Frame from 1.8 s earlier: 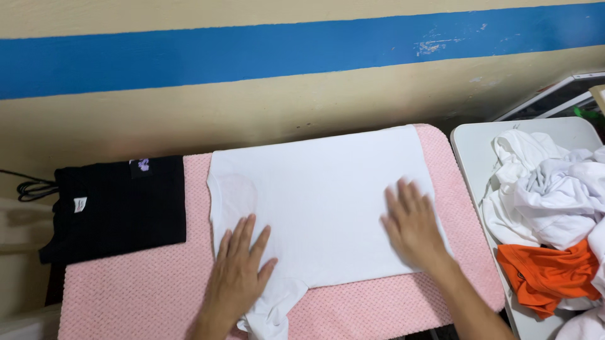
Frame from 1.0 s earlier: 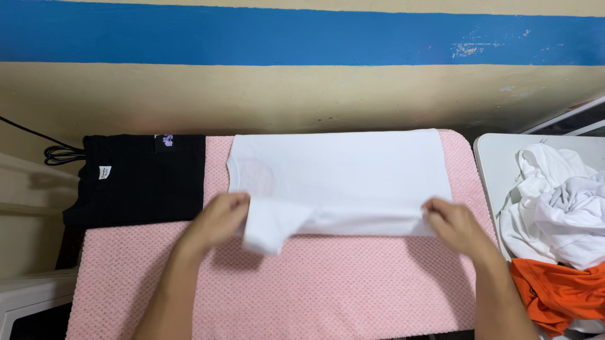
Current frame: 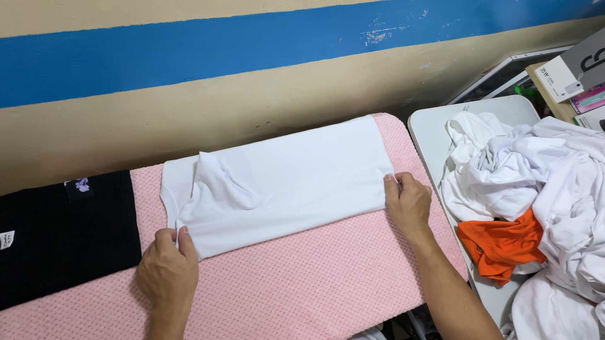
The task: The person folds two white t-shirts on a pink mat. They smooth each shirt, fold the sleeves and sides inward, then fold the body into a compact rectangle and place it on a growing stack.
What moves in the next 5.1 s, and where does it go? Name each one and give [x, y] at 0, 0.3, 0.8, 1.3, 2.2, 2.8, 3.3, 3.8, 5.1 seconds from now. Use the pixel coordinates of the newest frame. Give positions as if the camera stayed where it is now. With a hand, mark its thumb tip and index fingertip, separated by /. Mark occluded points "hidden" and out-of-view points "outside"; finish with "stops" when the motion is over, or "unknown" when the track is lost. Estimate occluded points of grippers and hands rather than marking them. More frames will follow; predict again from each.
white t-shirt: [279, 187] [278, 189] [279, 190] [279, 190] [292, 192] [287, 194] stops
left hand: [185, 231]/[174, 239] [187, 222]/[174, 233] [240, 229]/[211, 208] [212, 238]/[175, 216] [200, 208]/[187, 189] [205, 167]/[189, 171] [193, 203]/[180, 202] [183, 241]/[172, 249] [196, 178]/[177, 157]
right hand: [388, 176]/[394, 180] [388, 170]/[394, 176] [264, 240]/[268, 204] [354, 187]/[374, 159] [235, 175]/[242, 161] [233, 176]/[248, 169] [216, 172]/[221, 157] [191, 163]/[206, 167] [241, 192]/[247, 162]

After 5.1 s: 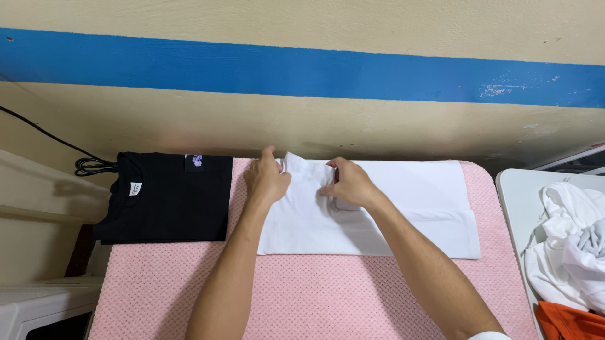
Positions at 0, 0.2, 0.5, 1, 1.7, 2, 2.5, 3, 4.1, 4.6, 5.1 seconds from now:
white t-shirt: [364, 210] [362, 209] [363, 209] [367, 208] [366, 206] [366, 206] [362, 207] [368, 210] [364, 210] [376, 216] [369, 213]
left hand: [285, 172]/[273, 151] [285, 169]/[280, 167] [279, 191]/[278, 183] [279, 198]/[269, 186] [292, 215]/[272, 187] [287, 162]/[265, 150] [273, 149]/[278, 148] [273, 190]/[268, 171] [273, 180]/[270, 156] [301, 195]/[296, 162] [264, 173]/[266, 159]
right hand: [321, 194]/[330, 169] [322, 191]/[330, 173] [331, 195]/[330, 192] [326, 195]/[331, 189] [318, 227]/[328, 191] [378, 171]/[385, 157] [434, 158]/[434, 155] [459, 198]/[458, 186] [449, 214]/[447, 204] [329, 189]/[333, 150] [321, 247]/[309, 234]

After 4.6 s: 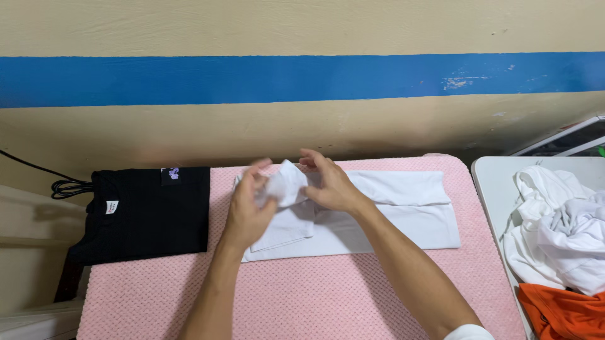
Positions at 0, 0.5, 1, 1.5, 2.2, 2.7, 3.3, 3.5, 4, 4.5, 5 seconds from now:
left hand: [275, 199]/[267, 167] [238, 181]/[239, 167] [291, 209]/[284, 191] [318, 216]/[312, 199] [321, 198]/[313, 173] [254, 236]/[261, 209] [253, 201]/[256, 208] [256, 184]/[253, 191] [255, 188]/[250, 191] [255, 189]/[247, 193] [274, 181]/[265, 171]
right hand: [304, 190]/[304, 151] [300, 249]/[286, 238] [356, 204]/[355, 192] [439, 166]/[444, 171] [336, 199]/[347, 173] [391, 200]/[399, 178] [309, 194]/[308, 190] [295, 199]/[302, 177] [306, 193]/[296, 177] [290, 182]/[302, 184] [307, 191]/[320, 192]

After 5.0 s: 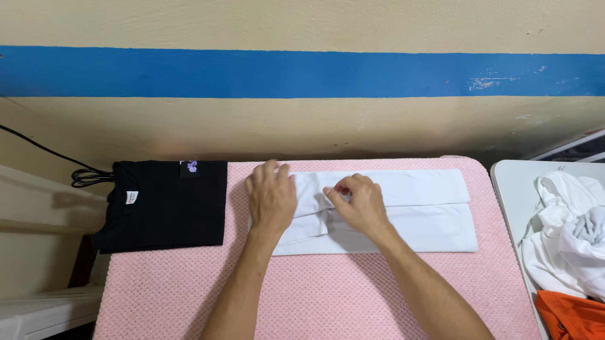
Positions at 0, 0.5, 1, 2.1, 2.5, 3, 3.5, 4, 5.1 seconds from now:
white t-shirt: [361, 212] [364, 212] [365, 213] [363, 214] [363, 214] [358, 209] [334, 213] [310, 211] [306, 211]
left hand: [295, 179]/[286, 168] [315, 167]/[309, 164] [279, 175]/[269, 174] [294, 207]/[288, 179] [370, 210]/[355, 180] [400, 240]/[393, 216] [364, 204]/[357, 184] [277, 198]/[264, 176] [265, 201]/[259, 180]
right hand: [327, 191]/[339, 193] [333, 197]/[338, 203] [318, 184]/[329, 189] [358, 209]/[371, 183] [445, 199]/[468, 183] [443, 192]/[460, 186] [393, 208]/[392, 198] [367, 225]/[365, 217] [326, 221]/[332, 195]

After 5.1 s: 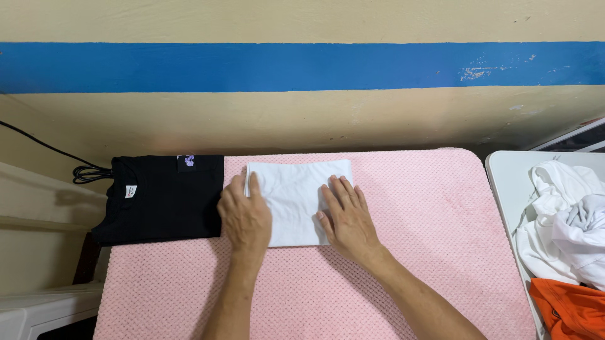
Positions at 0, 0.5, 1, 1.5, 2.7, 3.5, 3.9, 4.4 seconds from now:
white t-shirt: [295, 203] [295, 203] [292, 205] [319, 159] [307, 222] [217, 211] [151, 195] [159, 199]
left hand: [259, 195]/[252, 174] [289, 191]/[271, 165] [251, 177]/[243, 159] [252, 164]/[253, 155] [267, 220]/[239, 205] [178, 200]/[151, 178] [107, 193]/[83, 182] [120, 201]/[95, 190]
right hand: [320, 214]/[325, 187] [321, 193]/[339, 167] [342, 190]/[357, 176] [373, 163]/[379, 160] [354, 220]/[370, 207] [272, 194]/[274, 189] [197, 183]/[204, 189] [203, 198]/[205, 171]

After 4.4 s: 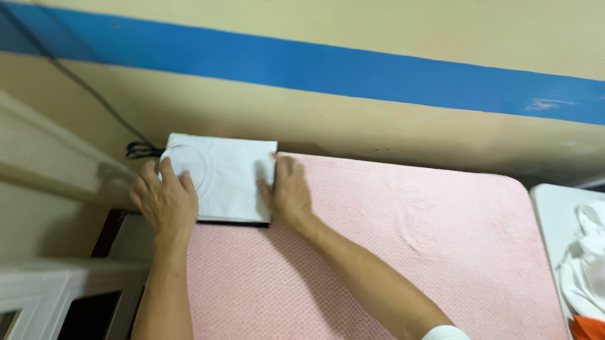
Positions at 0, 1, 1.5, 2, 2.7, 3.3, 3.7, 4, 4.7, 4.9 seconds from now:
white t-shirt: [225, 179] hidden hidden hidden [296, 162] stops
white t-shirt: hidden outside outside outside [432, 207] [424, 220] [424, 217] [441, 222] [427, 216] [422, 229]
left hand: [188, 175]/[166, 161] outside outside outside [409, 174]/[415, 163] [424, 196]/[441, 191] [449, 197]/[448, 200] [376, 209]/[382, 187] [424, 221]/[435, 199] [396, 196]/[400, 179]
right hand: [264, 185]/[269, 160] outside outside outside [458, 213]/[458, 200] [446, 205]/[422, 197] [453, 234]/[449, 219] [577, 226]/[574, 206] [445, 220]/[434, 202] [430, 226]/[428, 218]

